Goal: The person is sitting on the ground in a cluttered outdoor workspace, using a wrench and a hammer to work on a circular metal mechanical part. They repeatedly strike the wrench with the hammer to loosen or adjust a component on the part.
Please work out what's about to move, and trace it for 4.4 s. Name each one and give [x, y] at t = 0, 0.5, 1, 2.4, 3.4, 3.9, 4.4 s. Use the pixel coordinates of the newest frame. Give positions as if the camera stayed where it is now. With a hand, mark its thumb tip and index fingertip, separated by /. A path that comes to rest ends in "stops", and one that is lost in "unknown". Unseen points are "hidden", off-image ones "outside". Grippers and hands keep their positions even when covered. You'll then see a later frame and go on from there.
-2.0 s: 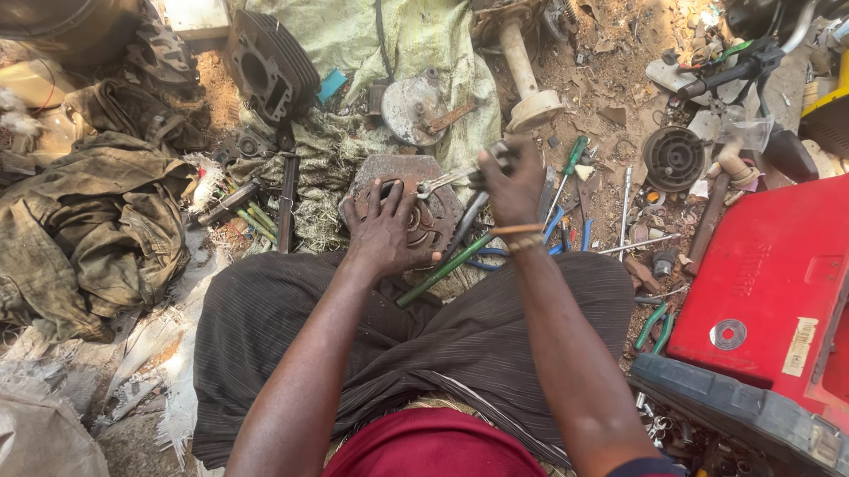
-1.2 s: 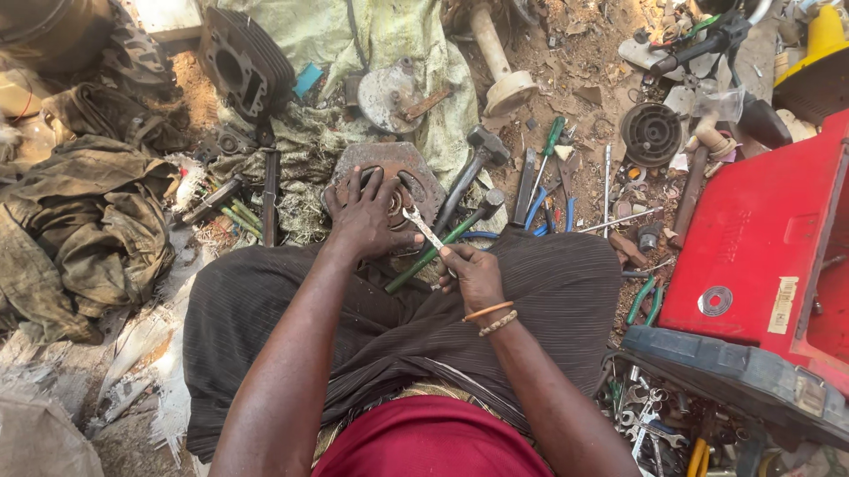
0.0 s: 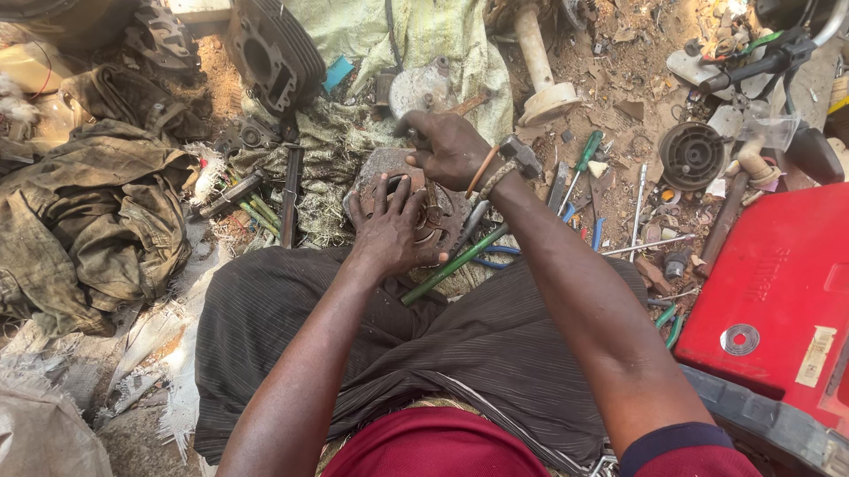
silver open-ended wrench: [414, 155] [431, 237] [470, 215] hidden [452, 184] [459, 186] [459, 191]
left hand: [448, 265]/[422, 191] [433, 257]/[423, 193] [446, 264]/[420, 190] [453, 249]/[423, 183] stops
right hand: [407, 157]/[400, 140] [423, 262]/[411, 256] [495, 216]/[501, 200] [380, 149]/[390, 121] [462, 145]/[500, 118] [471, 153]/[487, 137] [476, 160]/[479, 157]

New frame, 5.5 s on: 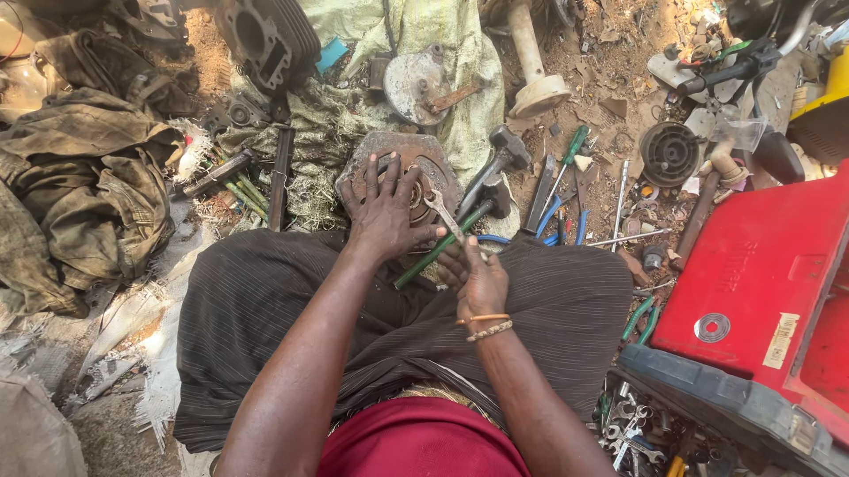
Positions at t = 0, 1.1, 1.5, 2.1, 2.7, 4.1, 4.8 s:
silver open-ended wrench: [452, 224] [447, 231] [448, 227] [428, 140] [540, 367] [535, 395] [506, 362]
rusty sprocket with hub: [405, 193] [402, 188] [400, 186] [405, 181] [438, 197] stops
left hand: [446, 238]/[416, 170] [442, 245]/[416, 166] [444, 242]/[417, 166] [447, 243]/[421, 165] [425, 217]/[416, 204] [437, 191]/[435, 177] [444, 191]/[442, 170]
right hand: [472, 239]/[469, 247] [458, 249]/[454, 259] [455, 249]/[453, 253] [414, 114]/[430, 125] [588, 349]/[573, 348] [576, 364]/[558, 369] [531, 334]/[520, 339]

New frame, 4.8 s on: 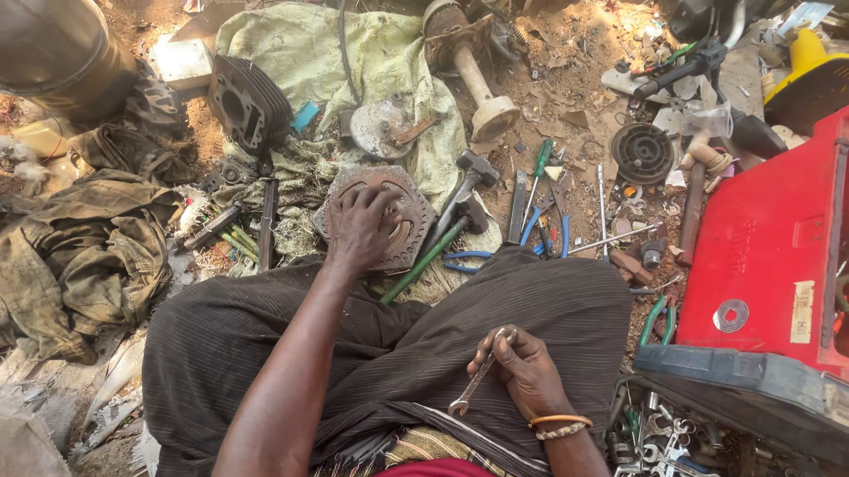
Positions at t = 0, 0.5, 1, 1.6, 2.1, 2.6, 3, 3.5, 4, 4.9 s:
silver open-ended wrench: [480, 372] [480, 367] [481, 363] [478, 362] [478, 363] [480, 365] [451, 350] [449, 309] [452, 246] [412, 261]
left hand: [402, 217]/[399, 200] [405, 208]/[394, 208] [359, 176]/[359, 179] [389, 191]/[376, 179] [387, 183]/[389, 185] [165, 222]/[167, 217] [65, 354]/[62, 356] [319, 209]/[299, 207] [362, 367]/[343, 372] [301, 216]/[301, 214]
right hand: [500, 339]/[491, 346] [497, 334]/[487, 341] [498, 332]/[487, 338] [495, 331]/[486, 338] [495, 330]/[485, 338] [497, 332]/[488, 338] [471, 312]/[466, 320] [481, 318]/[484, 304] [476, 283]/[471, 263] [420, 276]/[421, 263]

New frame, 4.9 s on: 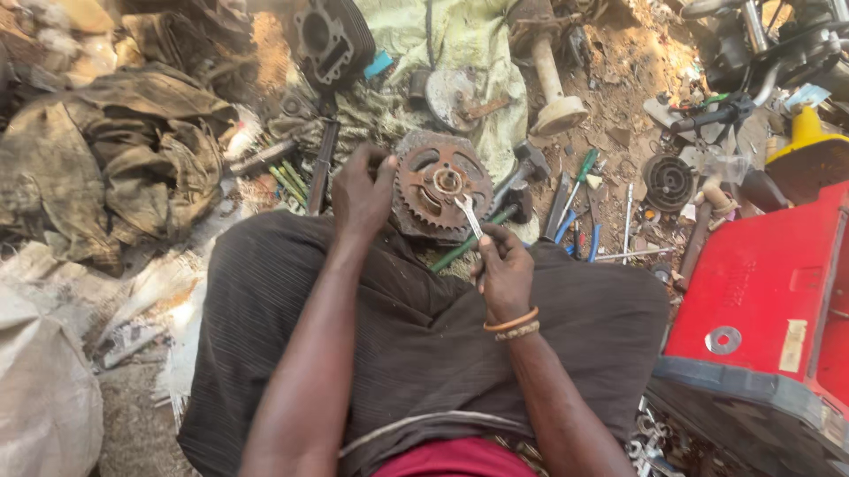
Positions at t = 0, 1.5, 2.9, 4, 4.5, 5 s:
silver open-ended wrench: [475, 225] [470, 227] [475, 210] [478, 199] [492, 176] [508, 176]
left hand: [395, 155]/[391, 153] [417, 206]/[405, 215] [454, 230]/[431, 171] [452, 200]/[453, 195] [493, 192]/[449, 176] [495, 188]/[454, 176]
right hand: [482, 241]/[482, 230] [473, 233]/[478, 222] [476, 212]/[485, 207] [483, 208]/[487, 205] [497, 177]/[496, 179] [502, 210]/[505, 220]

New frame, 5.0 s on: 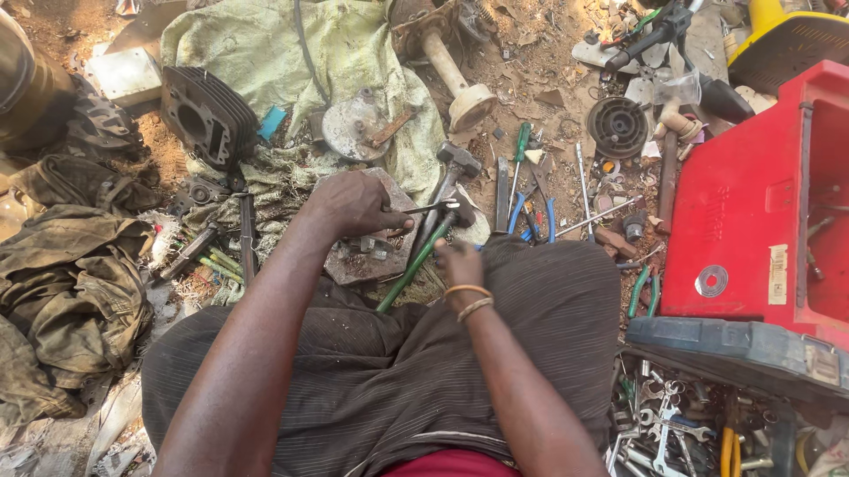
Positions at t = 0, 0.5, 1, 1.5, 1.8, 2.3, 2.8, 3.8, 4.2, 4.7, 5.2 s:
silver open-ended wrench: [422, 209] [417, 209] [416, 213] [420, 218] [421, 222] [417, 220] [420, 209] [420, 232] [423, 233] [421, 211] [421, 226]
rusty sprocket with hub: [375, 220] [382, 224] [376, 230] [377, 237] [375, 236] [372, 233] [376, 229] [366, 240] [369, 240] [360, 226] [364, 234]
green-handled hammer: [424, 254] [425, 259] [511, 278] [635, 247] [502, 291] [500, 285] [496, 275] [510, 283] [591, 311] [519, 285] [489, 304]
left hand: [411, 228]/[366, 228] [393, 236]/[382, 220] [400, 234]/[361, 236] [401, 241]/[359, 239] [399, 241]/[365, 237] [400, 231]/[360, 234] [402, 221]/[362, 222] [397, 240]/[357, 241] [400, 240]/[359, 249] [394, 221]/[359, 230] [400, 227]/[362, 239]
right hand: [437, 234]/[447, 240] [424, 247]/[427, 244] [509, 267]/[512, 234] [633, 271]/[658, 207] [499, 287]/[501, 249] [504, 283]/[507, 245] [496, 265]/[500, 231] [497, 277]/[498, 272] [566, 316]/[587, 266] [506, 281]/[525, 244] [484, 286]/[469, 288]

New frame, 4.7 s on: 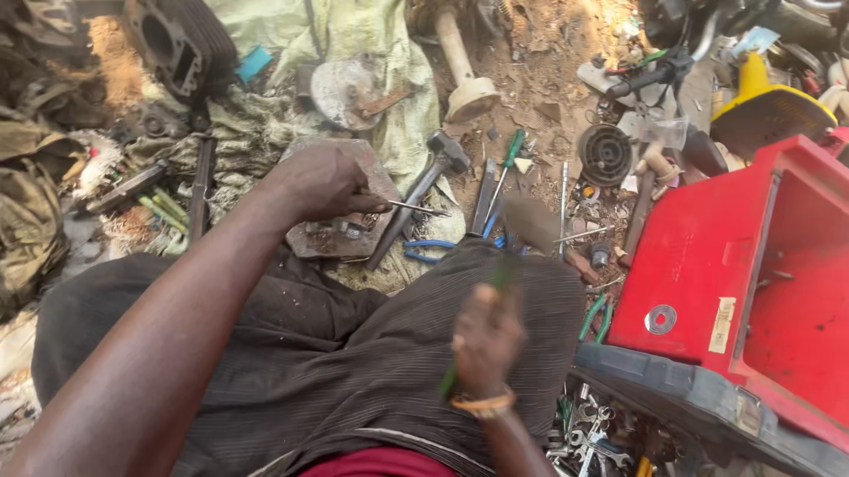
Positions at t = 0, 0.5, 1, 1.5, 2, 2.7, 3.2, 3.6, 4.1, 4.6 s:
silver open-ended wrench: [409, 205] [407, 220] [401, 213] [300, 213] [401, 196] [400, 197] [377, 201] [367, 243] [368, 239] [365, 224]
rusty sprocket with hub: [345, 208] [348, 216] [345, 214] [348, 223] [353, 215] [348, 210] [342, 215] [333, 228] [341, 229] [342, 226]
green-handled hammer: [494, 291] [460, 306] [445, 291] [441, 288] [449, 297] [492, 269] [433, 281] [414, 289] [388, 289] [388, 289]
left hand: [380, 210]/[343, 212] [386, 217]/[345, 221] [384, 207]/[348, 215] [373, 204]/[357, 212] [363, 201]/[355, 209] [365, 194]/[345, 205] [348, 202]/[338, 212] [324, 270]/[322, 214] [313, 258]/[326, 208] [314, 264]/[327, 210]
right hand: [483, 285]/[506, 254] [458, 288]/[443, 288] [445, 274]/[438, 276] [444, 261]/[445, 249] [450, 271]/[450, 256] [487, 263]/[482, 246] [436, 258]/[432, 248] [425, 260]/[432, 245] [416, 257]/[404, 240] [393, 212]/[408, 189]

